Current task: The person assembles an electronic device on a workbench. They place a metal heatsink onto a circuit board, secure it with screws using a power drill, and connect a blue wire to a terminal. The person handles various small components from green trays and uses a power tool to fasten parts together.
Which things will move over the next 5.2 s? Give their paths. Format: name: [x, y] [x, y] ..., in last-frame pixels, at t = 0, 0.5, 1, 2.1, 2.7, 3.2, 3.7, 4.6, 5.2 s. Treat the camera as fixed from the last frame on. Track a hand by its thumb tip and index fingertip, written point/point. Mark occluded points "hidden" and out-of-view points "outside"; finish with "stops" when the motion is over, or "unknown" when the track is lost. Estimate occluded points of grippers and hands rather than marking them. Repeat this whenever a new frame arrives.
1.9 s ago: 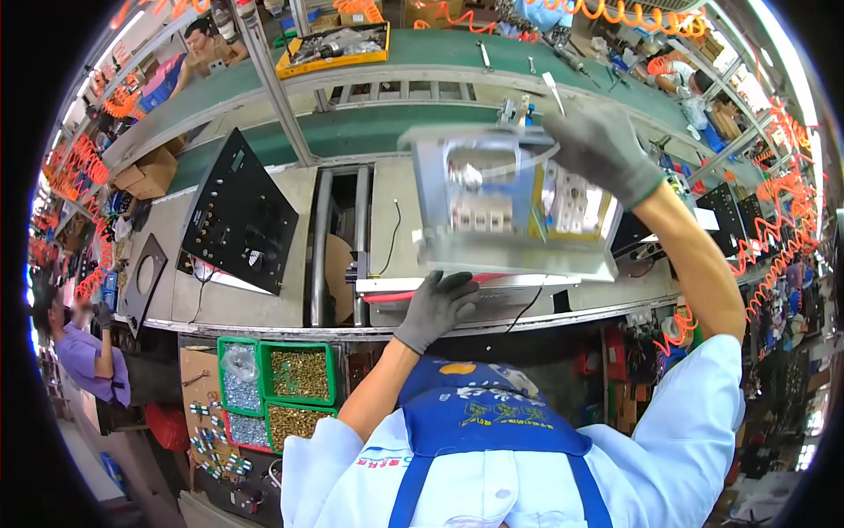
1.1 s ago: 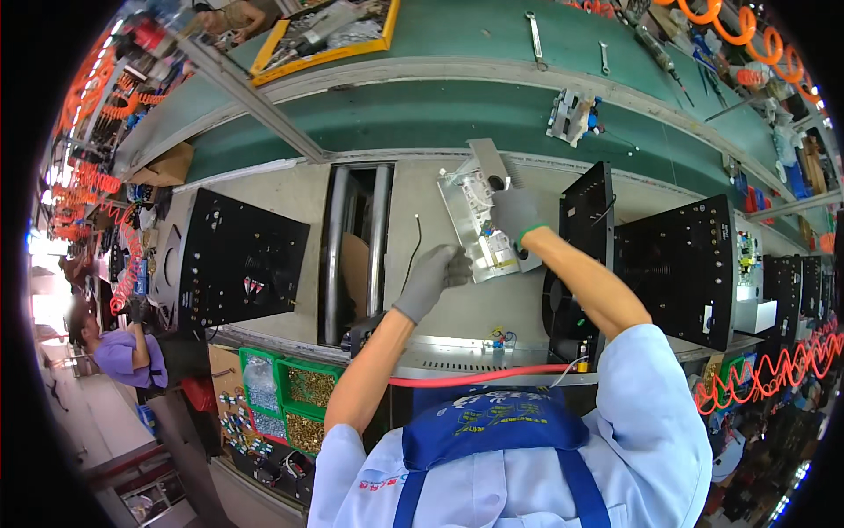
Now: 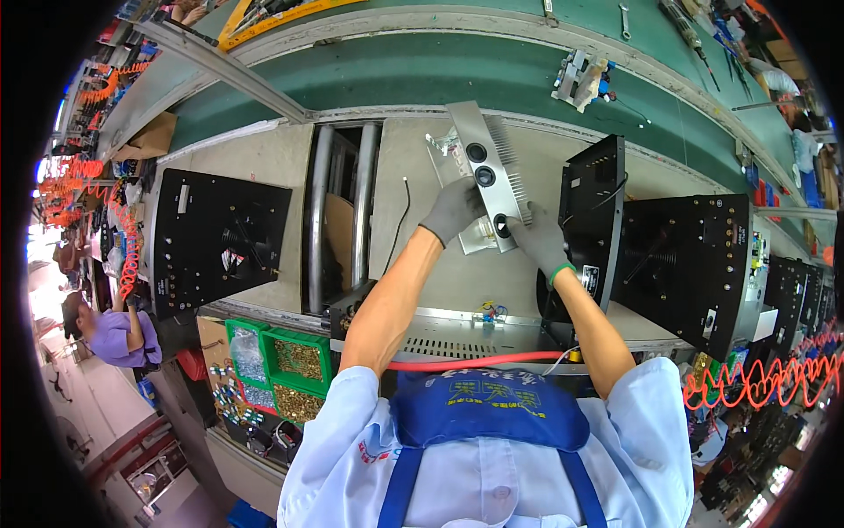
silver finned heatsink assembly: [480, 178] [473, 180] [424, 198] [468, 228] [474, 232] [484, 255] [487, 258] [490, 264] [495, 263]
left hand: [477, 174]/[490, 176] [464, 176]/[468, 179] [400, 192]/[409, 196] [430, 223]/[430, 236] [457, 229]/[451, 251] [472, 251]/[456, 274] [474, 252]/[458, 275] [480, 280]/[453, 282] [474, 318]/[488, 277]
right hand: [510, 221]/[531, 204] [520, 206]/[533, 200] [477, 184]/[472, 200] [504, 230]/[512, 239] [502, 231]/[510, 246] [507, 262]/[510, 274] [510, 266]/[511, 280] [503, 277]/[501, 292] [622, 337]/[624, 333]

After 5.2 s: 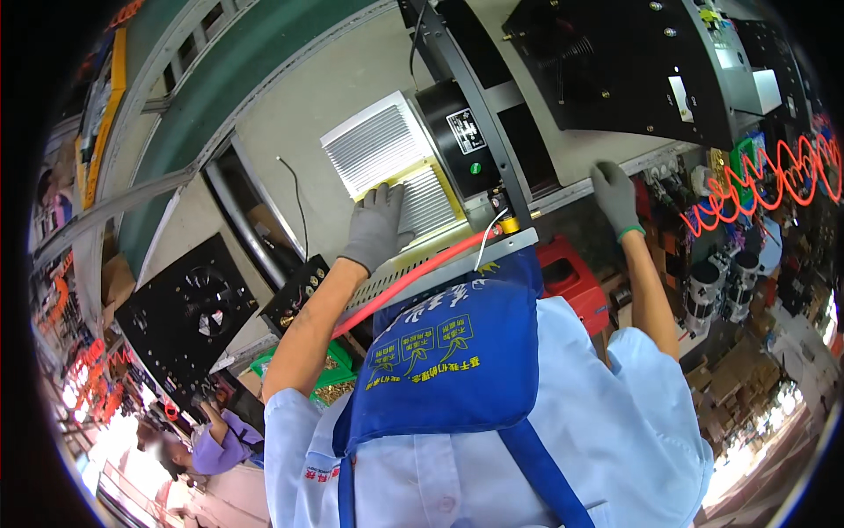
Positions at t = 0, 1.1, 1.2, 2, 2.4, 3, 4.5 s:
silver pneumatic screwdriver: hidden hidden hidden [502, 278] [478, 295] [493, 308] [477, 328]
left hand: [409, 234]/[398, 186] [332, 370]/[328, 368] [331, 368]/[327, 366] [335, 338]/[323, 332] [330, 337]/[322, 334] [320, 341]/[320, 332] [435, 270]/[448, 275]
right hand: [596, 168]/[598, 163] [637, 195]/[646, 184] [632, 200]/[641, 189] [511, 301]/[519, 282] [493, 321]/[497, 300] [504, 334]/[508, 314] [479, 356]/[490, 333]

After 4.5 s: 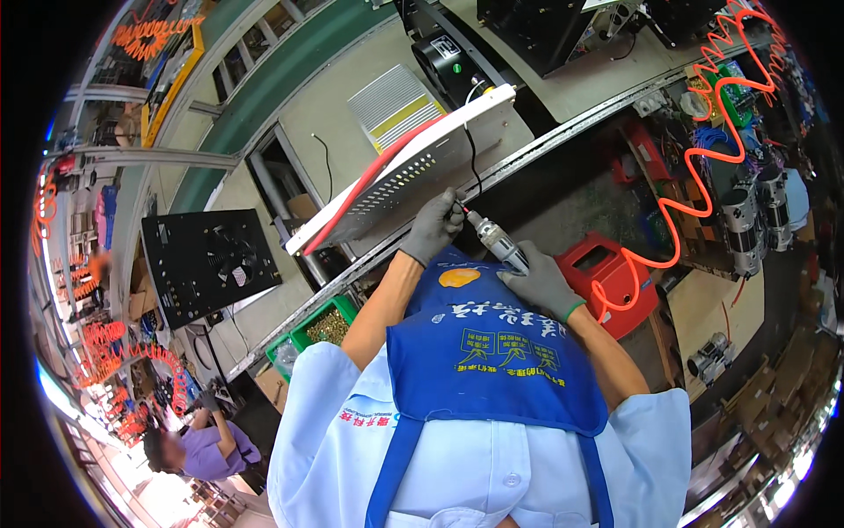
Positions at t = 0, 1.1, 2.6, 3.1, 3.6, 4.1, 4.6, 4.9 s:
silver finned heatsink assembly: [397, 111] [407, 120] [401, 111] [401, 111] [401, 111] [401, 111] [412, 132] [407, 140]
silver pneumatic screwdriver: [498, 243] [471, 222] [500, 238] [481, 229] [472, 222] [473, 227] [475, 231] [478, 241]
left hand: [447, 188]/[462, 196] [378, 80]/[373, 85] [458, 186]/[465, 190] [450, 189]/[454, 193] [444, 187]/[450, 189] [389, 125]/[394, 131] [417, 77]/[397, 81] [411, 83]/[392, 86]
right hand: [505, 276]/[515, 254] [466, 240]/[480, 240] [498, 264]/[511, 257] [480, 253]/[493, 244] [468, 242]/[482, 237] [466, 245]/[481, 241] stops

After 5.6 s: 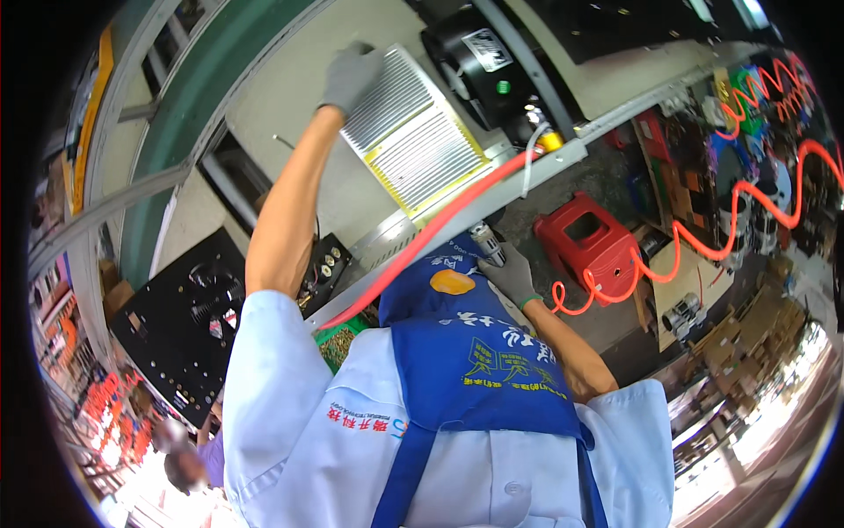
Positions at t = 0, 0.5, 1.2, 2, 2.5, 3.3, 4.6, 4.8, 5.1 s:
silver pneumatic screwdriver: [488, 243] [522, 247] [534, 260] [524, 248] [510, 212] [506, 210] [515, 278] [502, 280] [477, 274]
left hand: [382, 52]/[376, 53] [506, 240]/[513, 219] [481, 207]/[489, 207] [486, 195]/[493, 200] [471, 209]/[470, 216] [438, 225]/[437, 234] [460, 244]/[467, 244] [442, 253]/[450, 253] [426, 236]/[432, 243]
right hand: [482, 263]/[494, 252] [519, 274]/[529, 262] [533, 287]/[541, 268] [524, 277]/[530, 263] [511, 234]/[521, 225] [505, 229]/[515, 222] [524, 305]/[526, 282] [512, 305]/[516, 282] [484, 299]/[493, 280]

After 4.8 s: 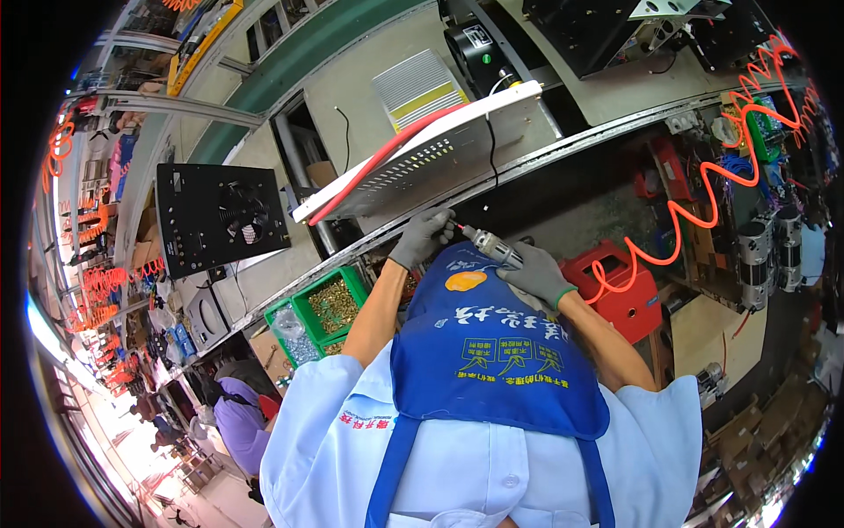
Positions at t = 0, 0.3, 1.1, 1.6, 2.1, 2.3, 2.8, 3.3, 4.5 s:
silver pneumatic screwdriver: [496, 248] [473, 241] [455, 223] [461, 218] [492, 213] [500, 207] [509, 199] [507, 200] [461, 227]
left hand: [443, 211]/[452, 216] [435, 200]/[439, 212] [368, 169]/[359, 178] [389, 158]/[376, 172] [352, 166]/[348, 153] [329, 239]/[326, 231] [365, 337]/[357, 336] [362, 348]/[359, 347] [375, 309]/[374, 301]
right hand: [501, 273]/[511, 257] [475, 263]/[489, 253] [449, 239]/[465, 239] [454, 233]/[469, 236] [486, 232]/[502, 228] [496, 229]/[511, 224] [512, 222]/[523, 217] [508, 224]/[519, 222] [486, 243]/[491, 230]

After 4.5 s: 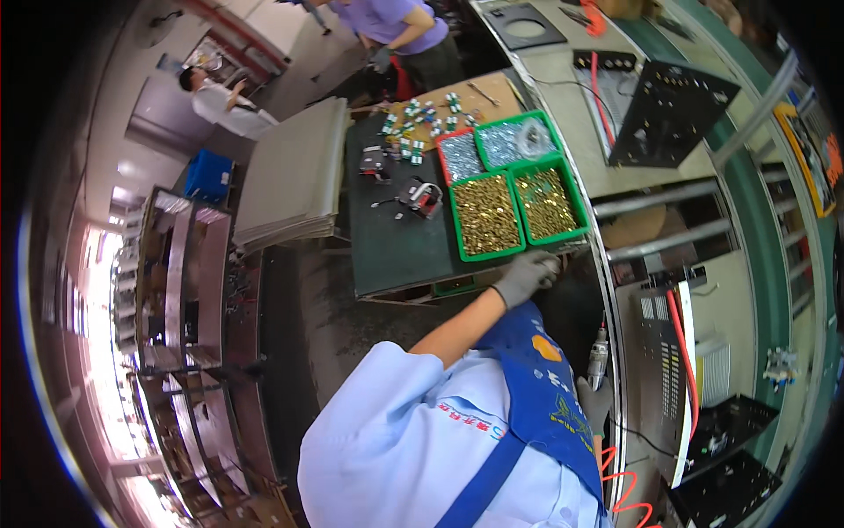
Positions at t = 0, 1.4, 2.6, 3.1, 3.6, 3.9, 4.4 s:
silver pneumatic screwdriver: [599, 360] [543, 298] [551, 306] [552, 311] [559, 311] stops
small transformer with metal bracket: [422, 198] [422, 198] [407, 209] [408, 221] stops
left hand: [551, 263]/[557, 261] [422, 232]/[400, 223] [425, 224]/[398, 216] [423, 223]/[396, 217] [386, 221]/[384, 228] [388, 210]/[391, 219] [388, 209]/[397, 225]
right hand: [581, 380]/[588, 384] [526, 319]/[536, 324] [530, 327]/[542, 333] [538, 333]/[549, 337] stops

